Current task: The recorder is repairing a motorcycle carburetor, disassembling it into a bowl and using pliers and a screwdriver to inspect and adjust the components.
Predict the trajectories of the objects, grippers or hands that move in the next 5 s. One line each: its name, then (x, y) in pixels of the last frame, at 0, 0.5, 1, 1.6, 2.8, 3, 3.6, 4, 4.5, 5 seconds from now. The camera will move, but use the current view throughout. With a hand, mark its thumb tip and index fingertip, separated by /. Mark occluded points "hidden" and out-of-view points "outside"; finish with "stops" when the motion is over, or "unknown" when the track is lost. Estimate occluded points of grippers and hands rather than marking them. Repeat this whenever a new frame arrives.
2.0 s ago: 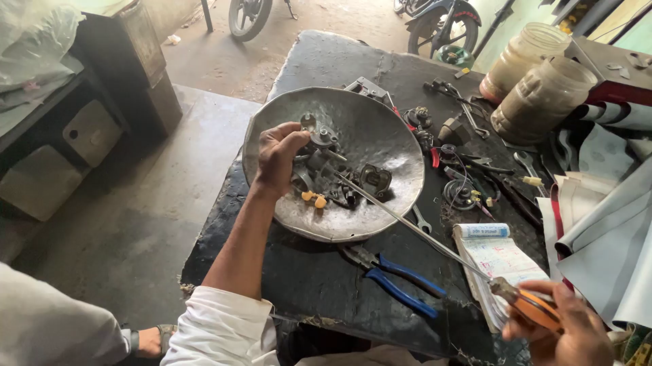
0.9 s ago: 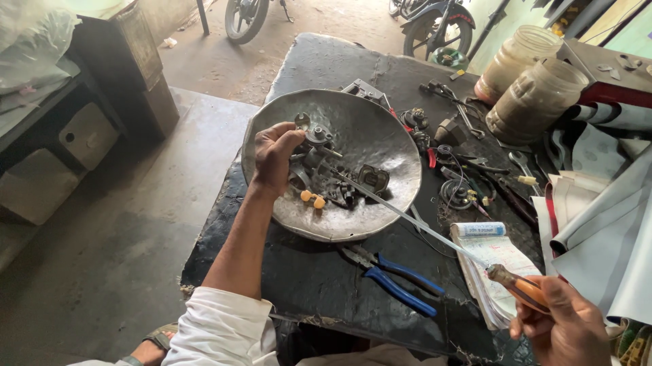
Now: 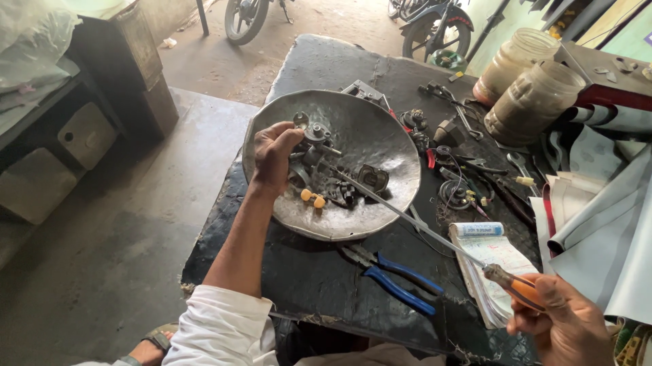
grey metal carburetor body: (310, 148) (308, 146) (298, 146) (309, 154) (318, 159) stops
long orange-handled screwdriver: (447, 244) (468, 239) (447, 219) (444, 209) stops
long metal adjuster screw: (333, 151) (332, 148) (329, 144) (326, 140) (337, 150) stops
left hand: (298, 131)/(306, 130) (297, 130)/(305, 131) (284, 124)/(294, 127) (299, 130)/(306, 133) (311, 135)/(318, 138) stops
right hand: (548, 286)/(525, 291) (556, 279)/(535, 276) (459, 244)/(469, 231) (343, 174)/(343, 162) (348, 172)/(347, 165) stops

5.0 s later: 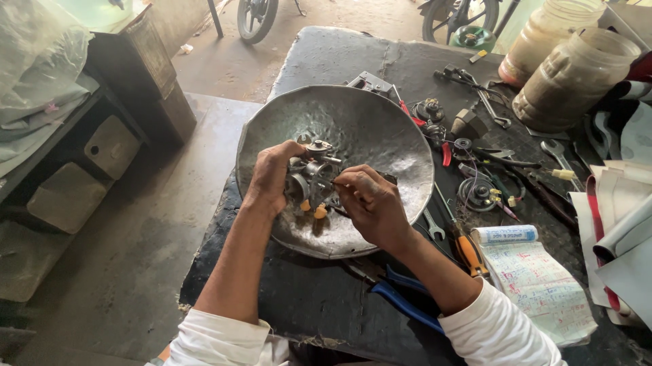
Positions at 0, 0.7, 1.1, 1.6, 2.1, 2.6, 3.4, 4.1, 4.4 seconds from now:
grey metal carburetor body: (311, 171) (310, 170) (305, 166) (295, 158) (292, 161) (296, 150) (290, 137) (311, 148) (312, 151)
blue-handled pliers: (390, 288) (390, 288) (390, 288) (390, 288) (390, 288) (390, 288) (409, 279) (434, 201) (385, 169)
thin brass needle screw: (330, 182) (330, 181) (336, 173) (346, 164) hidden hidden hidden hidden hidden
long metal adjuster screw: (333, 160) (333, 158) (326, 148) hidden hidden hidden hidden hidden hidden
left hand: (301, 148)/(310, 151) (300, 146)/(308, 149) (293, 141)/(302, 146) (281, 136)/(290, 138) (278, 139)/(290, 137) (276, 130)/(289, 129) (271, 130)/(296, 121) (290, 134)/(322, 136) (293, 134)/(325, 137)
right hand: (339, 186)/(338, 182) (339, 186)/(337, 177) (347, 180)/(344, 175) (359, 162)/(355, 161) (481, 155)/(475, 144) (421, 292)/(420, 256) (424, 302)/(437, 292) (436, 230)/(444, 218) (397, 198)/(400, 170)

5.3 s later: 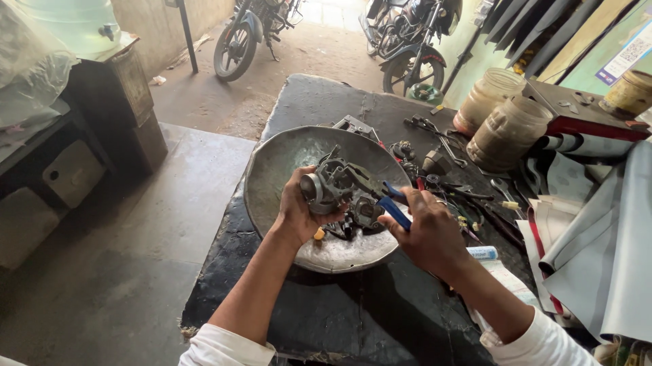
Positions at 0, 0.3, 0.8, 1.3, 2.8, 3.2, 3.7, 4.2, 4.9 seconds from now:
grey metal carburetor body: (326, 185) (328, 187) (327, 189) (328, 193) (330, 203) (328, 202) (323, 196) (312, 190) (320, 194)
blue-handled pliers: (388, 199) (390, 204) (390, 204) (400, 209) (392, 257) (390, 257) (399, 245) (414, 305) (395, 277)
long metal adjuster screw: hidden hidden hidden hidden hidden hidden hidden (334, 178) (345, 189)
left hand: (310, 167)/(339, 178) (313, 169)/(339, 180) (314, 171)/(340, 183) (309, 169)/(319, 171) (322, 178)/(332, 177) (322, 177)/(331, 181) (313, 166)/(321, 169) (296, 161)/(306, 171) (301, 150)/(300, 188)
right hand: (383, 215)/(410, 178) (398, 222)/(405, 195) (402, 226)/(405, 198) (410, 228)/(413, 187) (403, 289)/(409, 301) (398, 288)/(409, 296) (402, 283)/(417, 291) (421, 338)/(428, 323) (356, 194)/(356, 187)

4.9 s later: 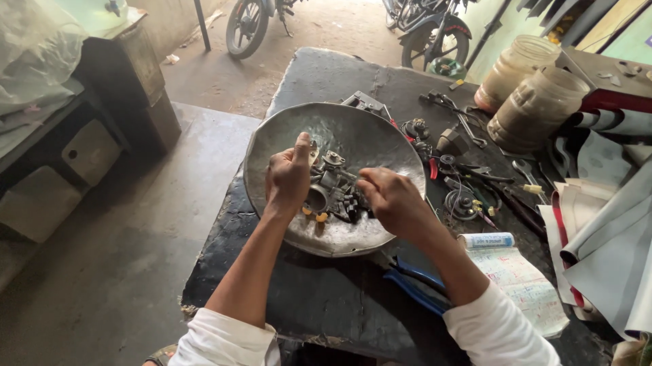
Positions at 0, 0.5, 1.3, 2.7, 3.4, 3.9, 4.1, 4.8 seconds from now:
right hand: (361, 182)/(362, 174) (348, 184)/(351, 185) (343, 183)/(342, 185) (358, 169)/(347, 190) (355, 168)/(349, 190) (347, 175)/(344, 181) (358, 165)/(350, 189) (357, 165)/(350, 190)

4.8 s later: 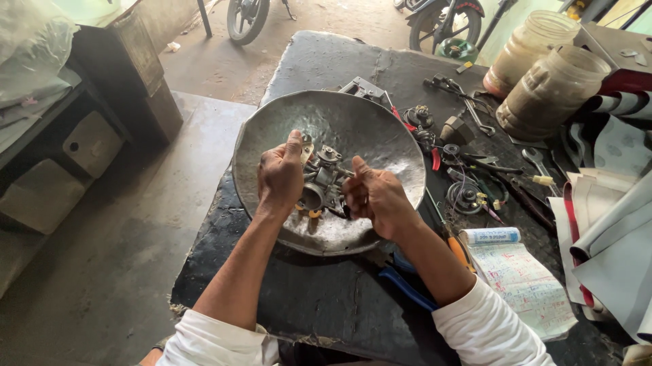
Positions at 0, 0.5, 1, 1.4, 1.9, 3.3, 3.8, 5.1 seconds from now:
right hand: (357, 161)/(350, 187) (347, 172)/(343, 176) (351, 164)/(348, 183) (354, 165)/(350, 173) (350, 171)/(345, 182) (346, 173)/(343, 172) (348, 172)/(346, 174) (350, 168)/(345, 173)

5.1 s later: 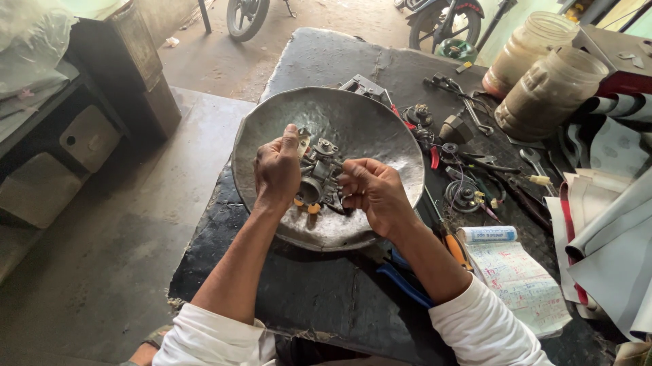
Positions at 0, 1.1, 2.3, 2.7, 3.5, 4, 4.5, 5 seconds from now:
grey metal carburetor body: (318, 172) (317, 175) (318, 173) (318, 174) (303, 166) (339, 213) stops
long metal adjuster screw: (340, 165) (342, 168) (341, 166) (341, 168) (357, 155) stops
left hand: (290, 125)/(306, 151) (288, 127)/(298, 164) (289, 127)/(294, 165) (288, 126)/(298, 163) (281, 126)/(295, 148) (346, 168)/(359, 170) (343, 168)/(351, 173) (343, 168)/(353, 171)
right hand: (351, 163)/(345, 168) (345, 171)/(344, 166) (349, 168)/(345, 167) (352, 166)/(351, 165) (366, 156)/(353, 157) (361, 156)/(355, 151) (360, 155)/(352, 156) (367, 149)/(355, 149)

